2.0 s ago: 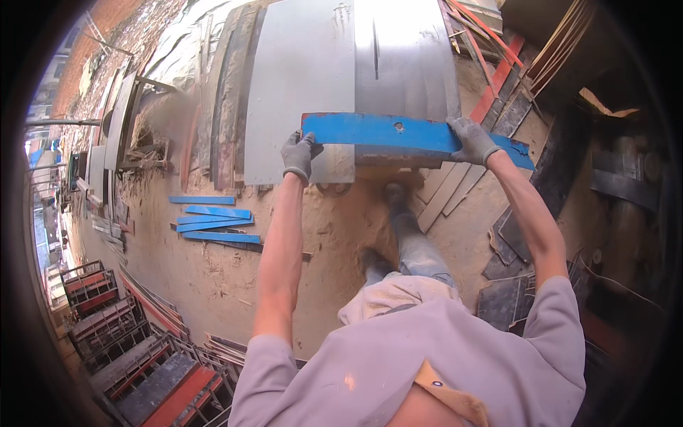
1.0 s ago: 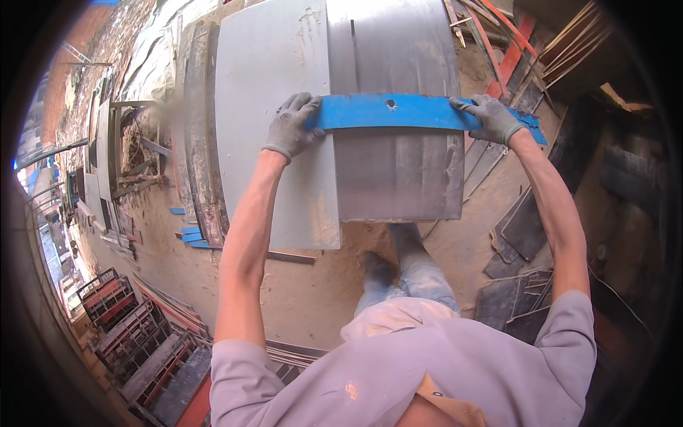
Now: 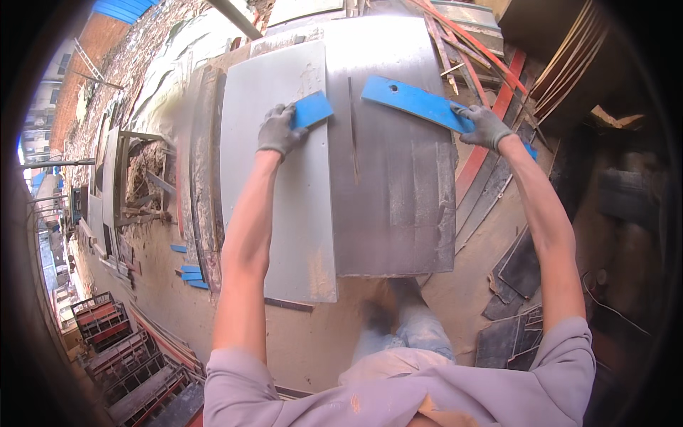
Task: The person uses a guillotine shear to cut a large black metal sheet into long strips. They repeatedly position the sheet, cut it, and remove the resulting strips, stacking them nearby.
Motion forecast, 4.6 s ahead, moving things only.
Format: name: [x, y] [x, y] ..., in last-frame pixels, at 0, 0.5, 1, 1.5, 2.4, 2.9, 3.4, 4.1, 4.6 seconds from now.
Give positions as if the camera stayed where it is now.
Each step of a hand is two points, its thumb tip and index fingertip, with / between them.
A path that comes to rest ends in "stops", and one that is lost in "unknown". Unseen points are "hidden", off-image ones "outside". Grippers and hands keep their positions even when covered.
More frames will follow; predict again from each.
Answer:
long blue board: [438, 109] [385, 185] [388, 161] [386, 124] [362, 180] [352, 148] [394, 106] [406, 188] [357, 186]
short blue board piece: [309, 110] [235, 183] [235, 183] [235, 183] [235, 183] [235, 183] hidden hidden hidden
blue rectangular board piece: hidden hidden hidden hidden hidden hidden [289, 105] [236, 168] [240, 186]
left hand: [302, 130]/[291, 105] [323, 219]/[316, 172] [316, 178]/[317, 153] [313, 139]/[310, 115] [319, 199]/[314, 164] [310, 168]/[308, 134] [291, 127]/[265, 107] [257, 184]/[223, 188] [335, 205]/[336, 166]
right hand: [468, 137]/[455, 103] [397, 199]/[390, 165] [406, 175]/[403, 145] [404, 138]/[402, 109] [402, 193]/[397, 162] [393, 161]/[388, 133] [401, 125]/[406, 111] [426, 211]/[420, 193] [388, 177]/[385, 161]

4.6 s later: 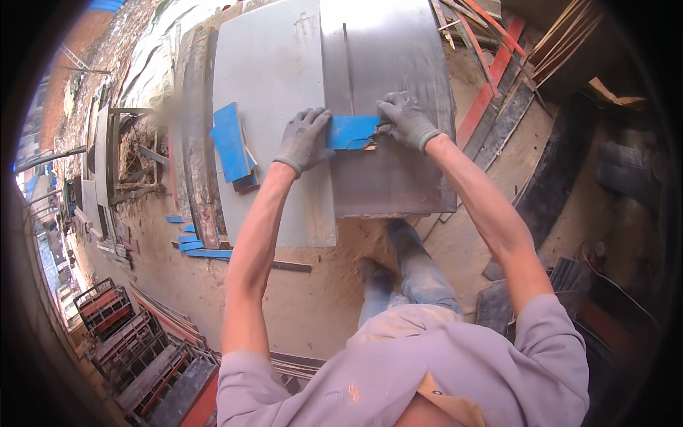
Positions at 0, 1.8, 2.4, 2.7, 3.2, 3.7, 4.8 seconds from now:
long blue board: [352, 131] [382, 50] [290, 155] [320, 173] [302, 220] [324, 248] [335, 382]
blue rectangular board piece: [232, 142] [232, 142] [232, 142] [244, 128] [271, 156] [343, 377] hidden
left hand: [329, 152]/[330, 111] [321, 69]/[302, 49] [312, 177]/[264, 164] [247, 139]/[220, 154] [278, 168]/[270, 162] [342, 375]/[344, 373] [350, 396]/[356, 393]
right hand: [384, 122]/[380, 106] [392, 63]/[405, 60] [295, 148]/[300, 123] [336, 182]/[324, 172] [313, 236]/[306, 213] [334, 247]/[332, 248] [338, 381]/[342, 378]

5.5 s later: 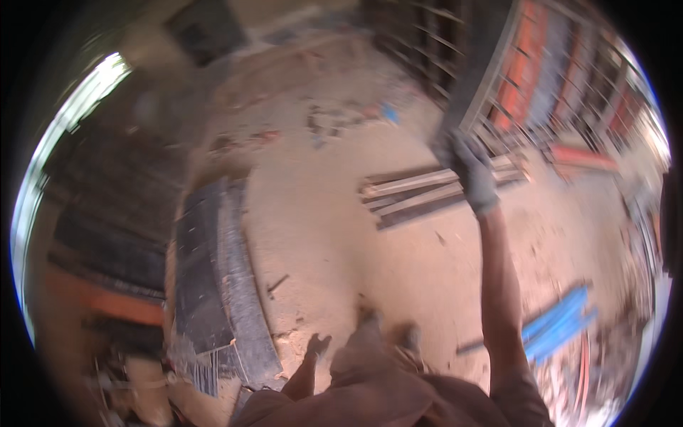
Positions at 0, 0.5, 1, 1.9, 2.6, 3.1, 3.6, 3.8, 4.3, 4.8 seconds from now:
large black sheet: [200, 272] [200, 272] [200, 272] [200, 272] [200, 272] [205, 260] [225, 262] [222, 264] [214, 267] [263, 283]
left hand: [332, 338]/[316, 334] [330, 295]/[325, 293] [402, 265]/[399, 265] [297, 312]/[299, 315] [269, 219]/[273, 223] [249, 180]/[255, 183] [248, 188]/[252, 190] [239, 195]/[241, 192] [192, 168]/[190, 176] [226, 190]/[232, 188]
right hand: [461, 149]/[454, 138] outside [270, 352]/[271, 349] [284, 193]/[287, 189] [222, 186]/[223, 185] [203, 211]/[205, 209] [240, 182]/[244, 183] [191, 192]/[191, 198] [240, 212]/[248, 216] [238, 273]/[251, 272]

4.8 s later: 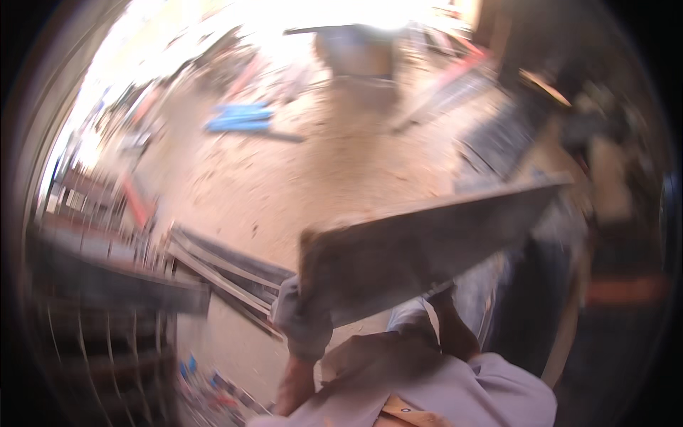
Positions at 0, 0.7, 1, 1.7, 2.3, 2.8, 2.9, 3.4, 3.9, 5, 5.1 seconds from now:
large black sheet: [416, 251] [386, 164] [363, 131] [365, 124] [366, 111] [371, 99] [372, 95] [376, 74] [392, 52] [408, 39] [405, 38]
left hand: [325, 294]/[310, 284] [236, 172]/[236, 182] [234, 197]/[240, 204] [347, 214]/[354, 228] [346, 183]/[351, 197] [359, 161]/[360, 175] [361, 151]/[363, 165] [375, 106]/[379, 116] [388, 70]/[398, 81] [351, 37]/[356, 37] [352, 38]/[356, 39]
right hand: [442, 270]/[428, 271] [455, 161]/[439, 160] [425, 125]/[419, 133] [414, 105]/[413, 119] [411, 88]/[415, 100] [414, 72]/[419, 83] [414, 68]/[420, 80] [416, 46]/[418, 56] [423, 92]/[420, 100] [423, 38]/[433, 41] [398, 36]/[406, 34]

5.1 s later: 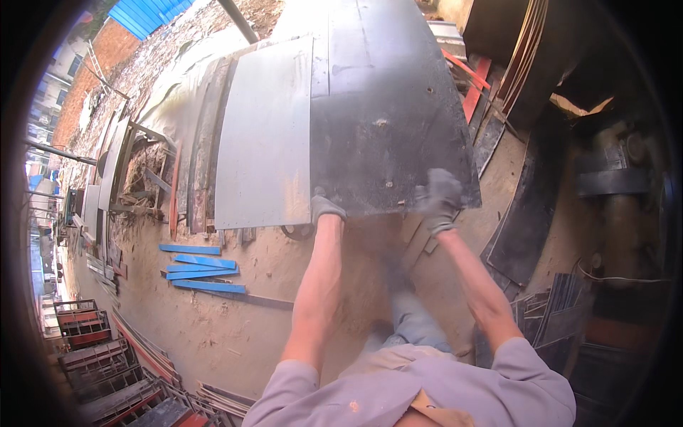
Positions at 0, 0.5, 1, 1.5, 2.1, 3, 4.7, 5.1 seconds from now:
large black sheet: [384, 83] [379, 74] [373, 56] [369, 33] [372, 22] [396, 167] [380, 356] [373, 339]
long black strip: hidden hidden hidden hidden [294, 77] [226, 332] [222, 263] [222, 263]
left hand: [317, 186]/[325, 177] [343, 194]/[343, 201] [313, 131]/[314, 127] [313, 83]/[306, 88] [274, 169]/[280, 177] [295, 384]/[309, 382] outside outside
right hand: [420, 192]/[431, 174] [371, 159]/[383, 140] [369, 108]/[377, 93] [365, 72]/[369, 59] [384, 64]/[379, 52] [441, 275]/[429, 254] [440, 353]/[436, 350] [437, 340]/[438, 337]

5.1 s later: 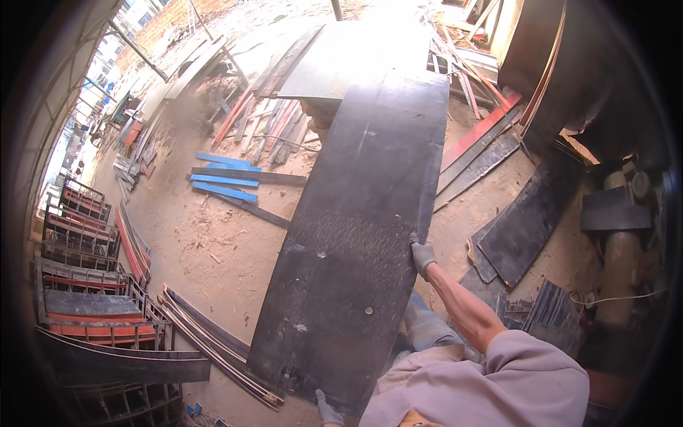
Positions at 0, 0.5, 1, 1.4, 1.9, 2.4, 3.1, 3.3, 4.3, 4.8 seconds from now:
large black sheet: [354, 213] [372, 174] [387, 122] [395, 100] [399, 86] [408, 64] [409, 51] [410, 45] [415, 23] [417, 28]
long black strip: hidden hidden hidden hidden hidden hidden hidden hidden [386, 22] [346, 40]
left hand: [317, 392]/[328, 388] [337, 351]/[337, 357] [361, 289]/[364, 294] [383, 224]/[386, 243] [325, 185]/[336, 190] [346, 141]/[353, 145] [366, 100]/[374, 113] [364, 100]/[363, 105] [373, 37]/[366, 44] [299, 83]/[305, 87]
right hand: [411, 233]/[413, 245] [422, 187]/[426, 201] [435, 133]/[441, 145] [422, 215]/[425, 225] [432, 208]/[432, 223] [444, 159]/[447, 176] [393, 101]/[404, 93] [395, 92]/[405, 84] [416, 51]/[419, 42] [421, 63]/[422, 57]

